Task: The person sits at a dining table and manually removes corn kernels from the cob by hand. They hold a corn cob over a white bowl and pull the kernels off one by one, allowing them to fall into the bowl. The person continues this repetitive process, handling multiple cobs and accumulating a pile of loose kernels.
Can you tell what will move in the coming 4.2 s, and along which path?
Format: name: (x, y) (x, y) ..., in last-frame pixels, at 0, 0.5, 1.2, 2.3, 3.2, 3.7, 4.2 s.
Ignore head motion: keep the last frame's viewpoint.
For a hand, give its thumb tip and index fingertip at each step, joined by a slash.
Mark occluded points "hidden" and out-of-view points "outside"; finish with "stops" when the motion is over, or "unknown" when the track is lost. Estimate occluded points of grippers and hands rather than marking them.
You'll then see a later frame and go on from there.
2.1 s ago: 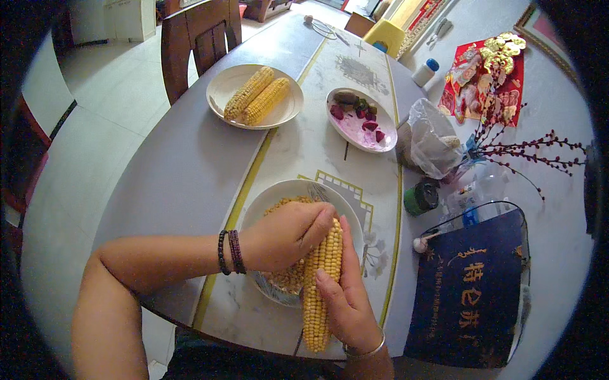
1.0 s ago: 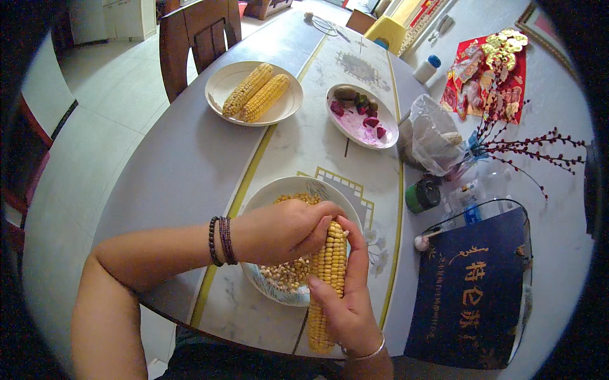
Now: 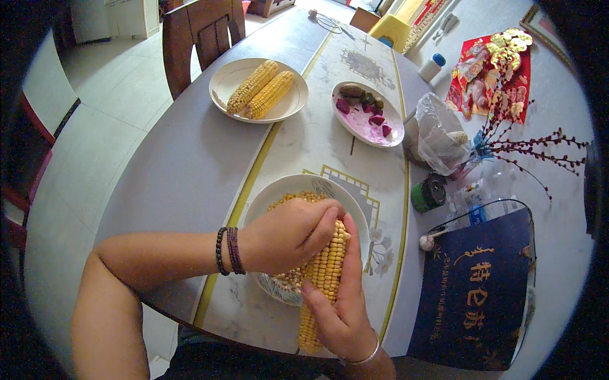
yellow corn cob: (323, 280) (321, 277) (334, 272) (324, 227) (303, 189) (307, 182) (302, 198)
left hand: (337, 216)/(336, 217) (336, 217)/(334, 218) (337, 213)/(342, 209) (326, 251)/(328, 208) (347, 144)/(337, 146) (311, 115)/(307, 129) (342, 158)/(328, 160)
right hand: (309, 284)/(349, 220) (312, 283)/(347, 222) (320, 276)/(360, 215) (363, 210)/(337, 201) (321, 205)/(288, 216) (348, 210)/(328, 212) (322, 207)/(304, 220)

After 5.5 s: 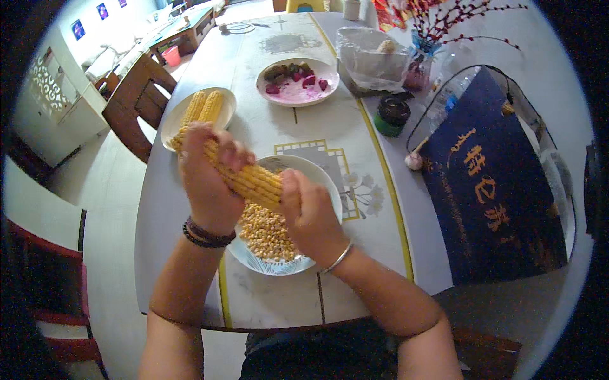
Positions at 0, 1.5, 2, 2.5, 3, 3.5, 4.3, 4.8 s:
yellow corn cob: (243, 177) (220, 155) (236, 153) (242, 174) (231, 164) (238, 163) (231, 160) (228, 157)
left hand: (201, 125)/(209, 138) (182, 108)/(187, 122) (205, 101)/(219, 111) (214, 128)/(222, 153) (203, 113)/(210, 129) (208, 115)/(213, 127) (210, 111)/(214, 130) (198, 113)/(201, 123)
right hand: (285, 175)/(282, 189) (287, 188)/(277, 174) (290, 171)/(288, 159) (301, 179)/(295, 195) (281, 180)/(278, 169) (297, 165)/(284, 174) (294, 171)/(282, 178) (289, 177)/(280, 178)

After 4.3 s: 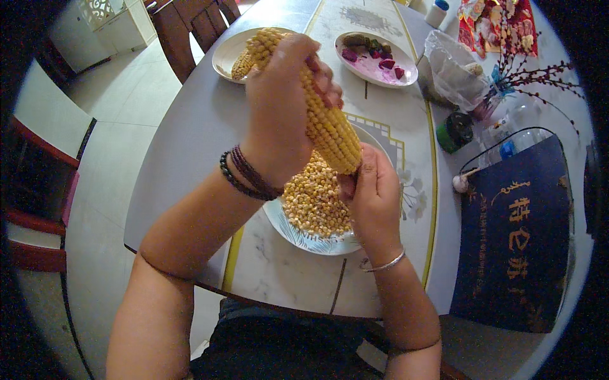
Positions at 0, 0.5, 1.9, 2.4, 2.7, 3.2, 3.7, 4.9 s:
yellow corn cob: (316, 106) (302, 102) (303, 100) (296, 92) (301, 96) (302, 97) (320, 107) (342, 135)
left hand: (316, 42)/(309, 65) (286, 41)/(286, 53) (278, 39)/(281, 58) (268, 30)/(268, 47) (278, 31)/(277, 51) (279, 32)/(276, 48) (296, 38)/(298, 55) (357, 73)/(354, 99)
right hand: (367, 147)/(345, 148) (356, 150)/(344, 147) (364, 150)/(357, 164) (368, 145)/(359, 157) (363, 151)/(357, 163) (388, 142)/(375, 158) (369, 147)/(371, 126) (378, 159)/(368, 156)

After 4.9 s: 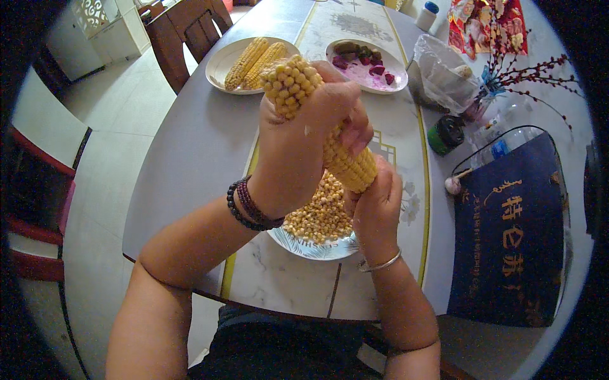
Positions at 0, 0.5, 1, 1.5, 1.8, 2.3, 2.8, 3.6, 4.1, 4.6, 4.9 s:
yellow corn cob: (331, 142) (288, 92) (319, 118) (321, 119) (356, 138) (348, 150) (291, 126) (308, 140) (324, 162) (335, 147) (369, 152)
short piece of corn cob: hidden hidden hidden hidden hidden hidden hidden hidden hidden (302, 138) (299, 125)
left hand: (342, 83)/(340, 107) (270, 22)/(276, 50) (364, 72)/(351, 88) (365, 86)/(352, 101) (400, 158)/(381, 135) (386, 160)/(376, 144) (264, 60)/(268, 79) (284, 115)/(288, 76) (322, 161)/(310, 147) (308, 142)/(297, 133) (310, 146)/(306, 109)
right hand: (368, 164)/(358, 161) (366, 146)/(342, 142) (389, 146)/(348, 146) (379, 143)/(345, 160) (381, 156)/(348, 152) (377, 159)/(343, 161) (354, 155)/(333, 148) (318, 169)/(332, 148) (329, 167)/(338, 154) (330, 161)/(338, 140) (349, 168)/(368, 134)

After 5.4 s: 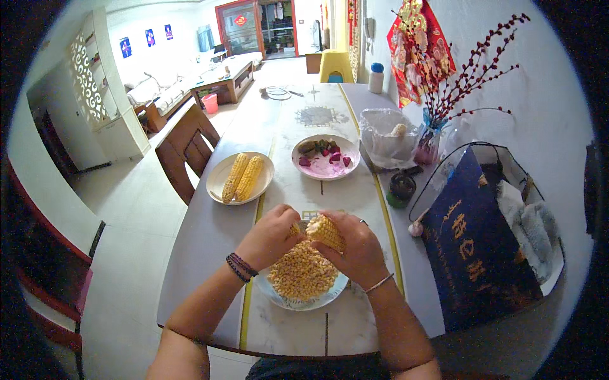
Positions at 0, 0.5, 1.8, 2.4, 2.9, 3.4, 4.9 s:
yellow corn cob: (326, 233) (336, 229) (301, 251) (308, 256) (299, 249) (307, 249) (309, 250)
short piece of corn cob: (296, 229) (277, 196) (277, 212) stops
left hand: (301, 237)/(295, 220) (288, 202)/(284, 183) (290, 229)/(289, 247) (300, 236)/(300, 238) (292, 224)/(300, 239) (292, 228)/(299, 237) (291, 228)/(300, 232)
right hand: (317, 245)/(328, 213) (326, 239)/(339, 210) (302, 266)/(303, 235) (309, 250)/(306, 236) (304, 247)/(302, 233) (308, 244)/(307, 236) (300, 251)/(305, 227)

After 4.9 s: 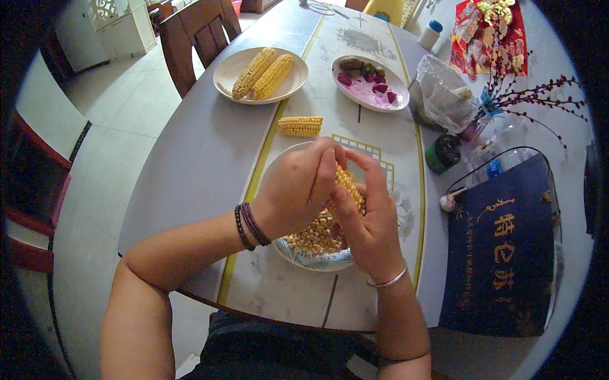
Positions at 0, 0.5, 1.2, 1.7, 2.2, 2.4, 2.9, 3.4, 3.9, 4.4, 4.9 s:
yellow corn cob: (348, 190) (335, 185) (346, 184) (335, 180) (347, 195) (345, 188) (327, 184) (353, 185) (336, 204) (336, 205) (327, 210)
left hand: (330, 153)/(335, 160) (313, 141)/(332, 154) (339, 153)/(340, 163) (329, 136)/(326, 161) (344, 156)/(337, 165) (336, 149)/(333, 158) (321, 145)/(340, 174) (346, 171)/(337, 169) (311, 177)/(330, 189) (325, 184)/(327, 188) (311, 170)/(331, 190)
right hand: (337, 189)/(348, 156) (326, 193)/(351, 153) (344, 189)/(355, 148) (345, 185)/(347, 144) (332, 196)/(360, 146) (346, 187)/(351, 141) (320, 197)/(337, 154) (351, 194)/(357, 152) (324, 223)/(334, 182) (321, 219)/(336, 172) (319, 222)/(336, 176)

